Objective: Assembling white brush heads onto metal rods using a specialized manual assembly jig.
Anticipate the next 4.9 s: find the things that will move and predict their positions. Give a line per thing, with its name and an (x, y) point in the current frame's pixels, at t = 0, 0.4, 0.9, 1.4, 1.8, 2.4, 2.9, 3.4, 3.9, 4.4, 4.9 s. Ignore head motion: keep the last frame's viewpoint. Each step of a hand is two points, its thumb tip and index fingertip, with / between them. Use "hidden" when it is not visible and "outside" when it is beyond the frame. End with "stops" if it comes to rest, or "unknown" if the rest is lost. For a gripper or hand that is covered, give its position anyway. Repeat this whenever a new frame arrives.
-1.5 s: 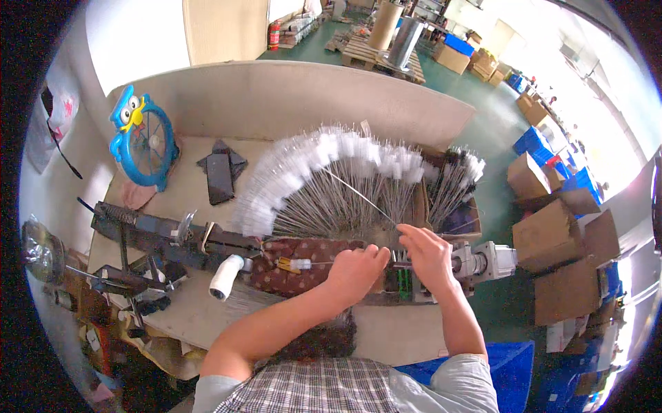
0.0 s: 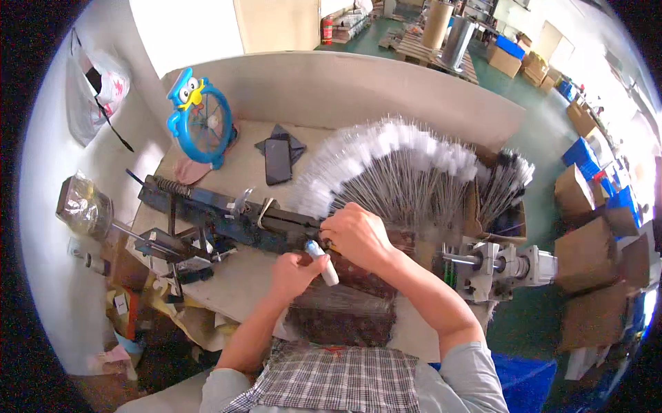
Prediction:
white lever handle: (324, 264) (312, 256) stops
small yellow brass tool: hidden (332, 249) (339, 263) (347, 263) (368, 240) (346, 227) (343, 239) (332, 233) (329, 235) (335, 232) (334, 232)
wire brush rod: (405, 251) (381, 244) stops
white bristle tuft: hidden hidden hidden (224, 256) (346, 244) (332, 233) stops
left hand: (322, 260)/(315, 269) (326, 268)/(316, 263) (222, 263)/(230, 266) (222, 262)/(224, 264) (341, 254)/(347, 255) (326, 240)/(331, 243) (323, 238)/(339, 246) (321, 239)/(328, 238) (329, 241)/(331, 240) (325, 243)/(331, 240) (330, 240)/(330, 240)
right hand: (330, 237)/(332, 232) (344, 257)/(340, 244) (349, 264)/(343, 254) (358, 267)/(350, 254) (381, 244)/(380, 233) (359, 231)/(363, 224) (345, 232)/(345, 232) (341, 243)/(342, 226) (348, 248)/(346, 234) (342, 245)/(342, 229) (346, 247)/(344, 234)

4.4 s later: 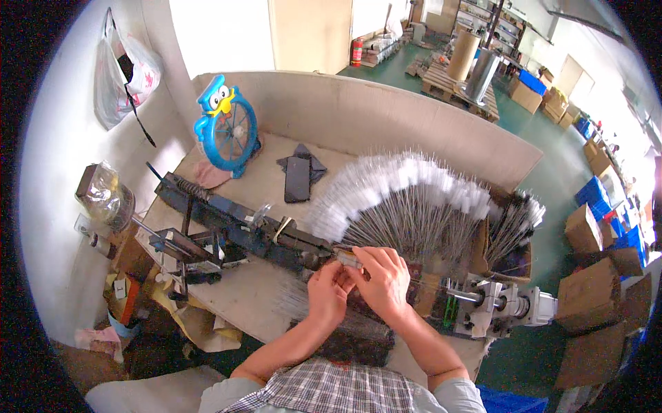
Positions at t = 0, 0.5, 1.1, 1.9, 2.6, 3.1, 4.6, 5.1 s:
white lever handle: (326, 280) (326, 280) (326, 280) (326, 280) (326, 280) (346, 284) (296, 266) (296, 266)
small yellow brass tool: (348, 255) (347, 255) (351, 256) (348, 271) (348, 271) hidden hidden (346, 268)
wire brush rod: (389, 272) (389, 272) (389, 272) (389, 272) (389, 272) (389, 272) (380, 214) hidden
wire brush rod: hidden hidden hidden hidden hidden hidden (407, 244) (372, 271)
white bristle tuft: (348, 259) (346, 257) (350, 258) (363, 261) (363, 261) (363, 261) (374, 183) hidden
left hand: (337, 264)/(343, 262) (342, 263)/(342, 263) (336, 260)/(345, 258) (303, 282)/(314, 275) (182, 285)/(193, 287) (348, 272)/(359, 283) (431, 239)/(430, 236) (366, 298)/(369, 289)
right hand: (354, 269)/(356, 253) (358, 271)/(358, 259) (359, 273)/(364, 259) (388, 302)/(387, 294) (403, 328)/(395, 319) (399, 327)/(392, 318) (450, 275)/(448, 268) (377, 274)/(378, 270)

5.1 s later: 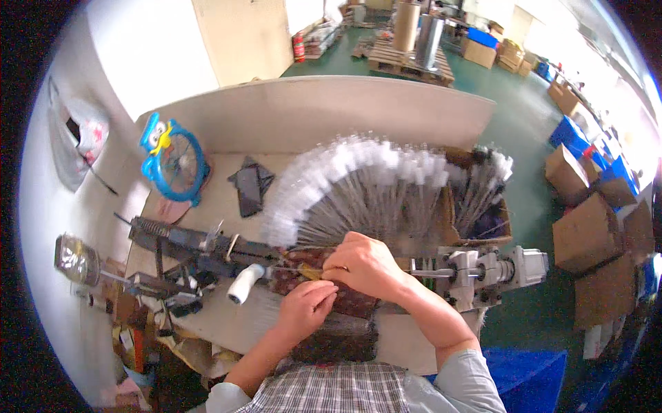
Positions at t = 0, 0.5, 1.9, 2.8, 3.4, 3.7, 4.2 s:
white lever handle: (244, 284) (267, 291) (282, 292) stops
small yellow brass tool: (309, 272) hidden (324, 288) (359, 270) (309, 259) (314, 266) (305, 263)
wire brush rod: (323, 272) (362, 273) (333, 269) stops
white bristle tuft: hidden hidden (202, 293) (333, 266) (287, 264) (287, 267) (293, 264)
left hand: (333, 297)/(333, 288) (264, 278)/(284, 285) (205, 294)/(213, 297) (334, 272)/(340, 271) (298, 268)/(306, 272) (291, 266)/(310, 272) (284, 266)/(298, 264)
right hand: (331, 273)/(331, 268) (294, 265)/(298, 262) (321, 292)/(326, 282) (363, 273)/(357, 262) (311, 261)/(313, 253) (310, 261)/(311, 257) (305, 272)/(305, 257)

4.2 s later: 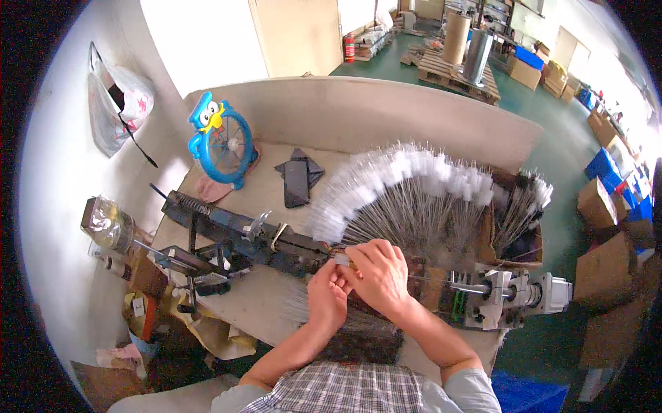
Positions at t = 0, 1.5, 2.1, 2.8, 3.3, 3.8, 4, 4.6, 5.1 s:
white lever handle: (323, 285) (323, 285) (323, 285) (323, 285) (323, 285) (323, 285) (330, 284) (282, 272) (282, 272)
wire brush rod: (381, 269) (381, 269) (381, 269) (381, 269) (381, 269) (381, 269) (381, 269) (404, 281) (387, 245)
wire brush rod: hidden hidden hidden hidden hidden hidden hidden (478, 238) (449, 256)
white bristle tuft: (341, 259) (334, 262) (339, 260) (351, 262) (351, 262) (351, 262) (351, 262) (371, 282) hidden
left hand: (325, 260)/(339, 260) (338, 264)/(340, 261) (345, 263)/(344, 259) (318, 270)/(338, 264) (192, 296)/(199, 295) (232, 300)/(238, 296) (339, 289)/(337, 285) (378, 305)/(376, 296) (443, 266)/(440, 266)
right hand: (347, 268)/(349, 253) (355, 272)/(352, 258) (359, 273)/(357, 257) (379, 284)/(379, 277) (369, 322)/(370, 317) (400, 319)/(397, 313) (400, 321)/(392, 313) (496, 289)/(494, 279) (462, 269)/(457, 260)

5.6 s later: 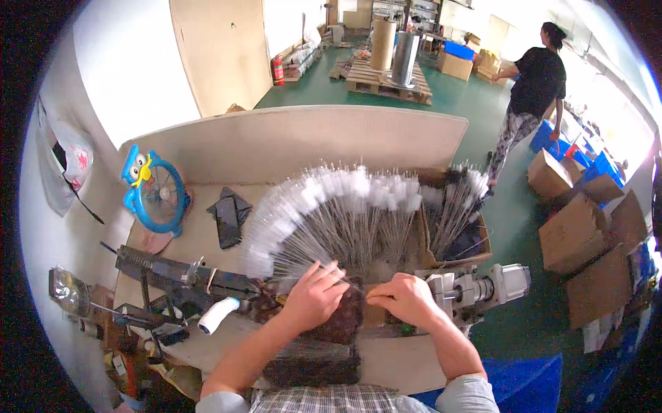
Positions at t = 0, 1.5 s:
wire brush rod: (357, 290) (342, 295)
left hand: (339, 298)/(345, 288) (232, 299)/(256, 307)
right hand: (373, 301)/(373, 295) (272, 291)/(275, 288)

